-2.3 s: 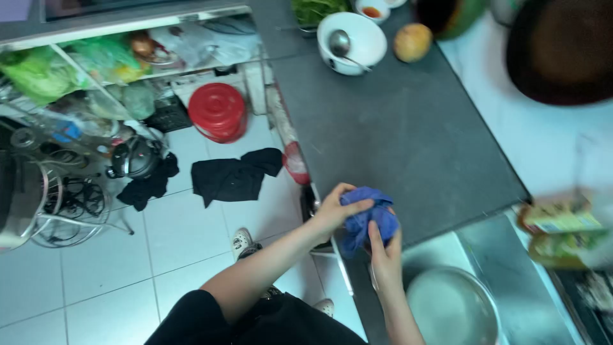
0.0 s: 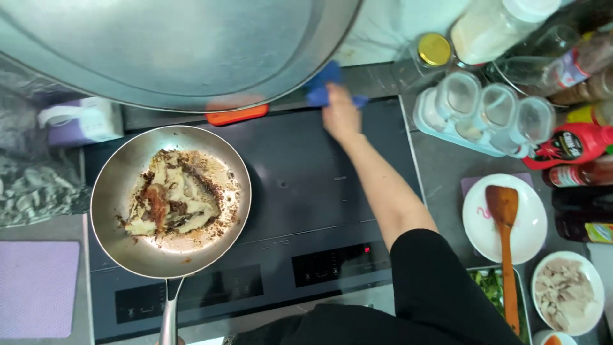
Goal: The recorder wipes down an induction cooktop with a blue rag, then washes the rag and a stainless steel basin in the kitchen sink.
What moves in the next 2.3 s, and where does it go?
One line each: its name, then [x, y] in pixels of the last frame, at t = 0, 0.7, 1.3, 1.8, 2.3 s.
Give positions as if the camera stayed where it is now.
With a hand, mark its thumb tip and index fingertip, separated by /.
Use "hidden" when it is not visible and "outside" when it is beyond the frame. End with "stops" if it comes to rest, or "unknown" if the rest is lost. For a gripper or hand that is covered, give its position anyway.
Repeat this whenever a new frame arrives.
blue rag: [329, 86] [310, 140] [295, 135] [267, 88] [355, 54]
steel frying pan with fish: hidden [191, 198] [211, 200] [232, 205] [200, 195]
right hand: [329, 107]/[332, 81] [322, 154]/[317, 129] [311, 144]/[294, 140] [287, 107]/[270, 100] [366, 83]/[365, 58]

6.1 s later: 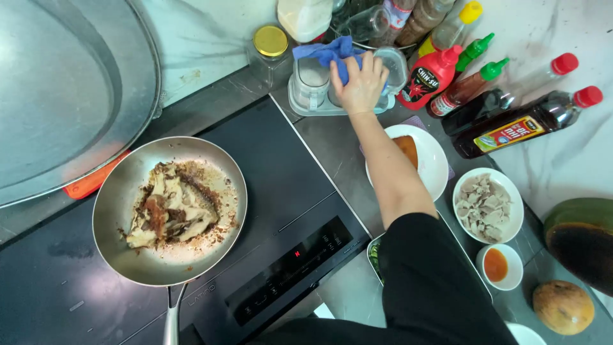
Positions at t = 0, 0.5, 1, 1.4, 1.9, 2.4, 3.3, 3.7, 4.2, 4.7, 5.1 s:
blue rag: [335, 56] [373, 24] [380, 50] [340, 33] [344, 49] [338, 89] [312, 146] [312, 146] [312, 146] [310, 133] [285, 124]
steel frying pan with fish: hidden hidden [185, 180] [185, 177] [175, 168] [179, 173] [181, 169] [185, 175] [184, 170] [183, 165] [168, 161]
clear seasoning container with spoon: [347, 84] [347, 84] [347, 84] [347, 84] [348, 64] [349, 49] [372, 63] [369, 68] [370, 79] [359, 75] [359, 75]
right hand: [332, 65]/[344, 60] [407, 10]/[403, 24] [379, 62]/[392, 46] [346, 44]/[367, 28] [339, 79]/[347, 60] [322, 102]/[330, 91] [361, 94]/[383, 84] [366, 95]/[377, 93] [365, 102]/[372, 107] [291, 155]/[301, 131] [274, 143]/[271, 124]

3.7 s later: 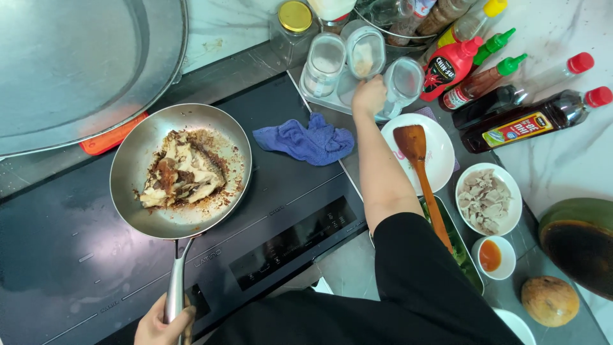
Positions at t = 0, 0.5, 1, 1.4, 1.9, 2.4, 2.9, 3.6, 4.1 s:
blue rag: [308, 140] [308, 140] [307, 124] [280, 115] [259, 115] [276, 156] [178, 272] [199, 182] [267, 115]
steel frying pan with fish: [181, 172] [180, 167] [180, 163] [161, 169] [99, 199] [75, 199] [106, 181] [70, 196] [30, 215]
clear seasoning container with spoon: [365, 54] [367, 65] [355, 61] stops
left hand: [195, 308]/[191, 305] [190, 306]/[187, 304] [190, 303]/[186, 300] [183, 290]/[172, 297] outside outside outside outside outside
right hand: [363, 82]/[374, 79] [362, 89]/[369, 95] [288, 147]/[297, 122] [270, 136]/[266, 116] [242, 138]/[238, 118] [279, 179]/[272, 163] [187, 291]/[170, 279] [144, 186]/[146, 158] [266, 133]/[264, 121]

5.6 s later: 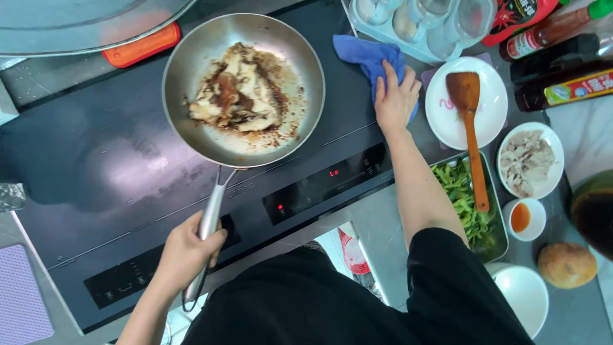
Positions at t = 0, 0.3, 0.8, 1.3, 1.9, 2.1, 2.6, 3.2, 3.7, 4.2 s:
blue rag: [381, 67] [387, 103] [360, 230] [195, 87] [197, 65] [208, 74] [214, 79] [206, 91] [170, 115] [161, 139]
steel frying pan with fish: [243, 90] [245, 99] [266, 102] [291, 67] stops
purple and white tissue pack: outside outside outside outside outside [40, 21] [48, 34] outside [48, 2] [77, 16]
aluminium foil splash guard: [11, 196] [11, 196] [11, 196] [11, 196] [11, 196] outside outside outside outside outside
left hand: [225, 234]/[219, 234] [236, 230]/[233, 225] [260, 209]/[257, 202] [72, 156]/[28, 144] [124, 117]/[123, 107] [166, 60]/[133, 8] [124, 83]/[108, 39] [92, 59]/outside [104, 61]/outside [100, 59]/[85, 2]
right hand: [379, 80]/[385, 61] [399, 99]/[402, 89] [381, 205]/[369, 183] [176, 102]/[192, 59] [182, 71]/[192, 40] [192, 75]/[211, 51] [194, 79]/[218, 57] [181, 94]/[192, 66] [162, 139]/[157, 106] [176, 150]/[169, 129]

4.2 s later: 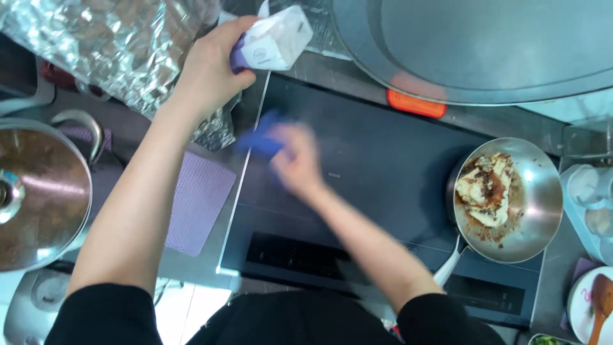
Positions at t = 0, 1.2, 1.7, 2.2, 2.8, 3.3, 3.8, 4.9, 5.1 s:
blue rag: [266, 142] [371, 77] [199, 179] [344, 159] [294, 210] [418, 199] [417, 155] [438, 155] [437, 153]
purple and white tissue pack: [272, 40] [227, 41] stops
aluminium foil splash guard: [115, 48] [183, 84] stops
left hand: [249, 71]/[256, 20] [231, 152]/[214, 111] [172, 160]/[141, 129] [182, 202]/[157, 177] [282, 208]/[283, 186] [345, 176]/[338, 150] [326, 191]/[321, 161] [346, 181]/[337, 150] [369, 173]/[346, 136]
right hand: [279, 153]/[275, 133] [363, 92]/[369, 66] [210, 212]/[189, 191] [339, 193]/[345, 170] [287, 237]/[274, 226] [420, 196]/[460, 165] [425, 136]/[456, 109] [398, 171]/[375, 132] [398, 172]/[374, 132]

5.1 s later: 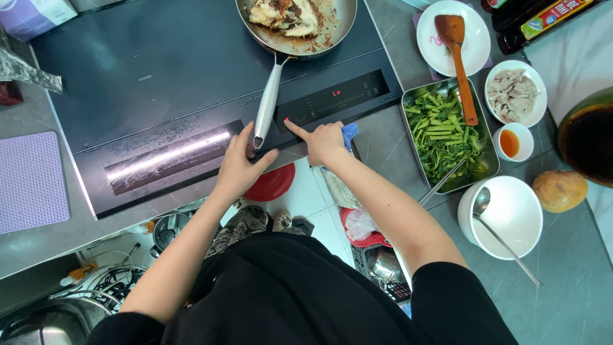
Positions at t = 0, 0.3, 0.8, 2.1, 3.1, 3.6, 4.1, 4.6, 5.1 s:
blue rag: [349, 134] [348, 137] [348, 138] [337, 193] outside outside outside outside outside
steel frying pan with fish: [296, 11] [295, 10] [299, 16] [326, 33] hidden hidden hidden hidden hidden
left hand: [275, 156]/[250, 123] [276, 135]/[256, 106] [232, 124]/[223, 92] [233, 147]/[199, 98] [405, 315]/[412, 302] outside outside outside outside
right hand: [315, 157]/[285, 119] [314, 163]/[286, 124] [313, 164]/[285, 126] [327, 195]/[322, 146] outside outside outside outside outside

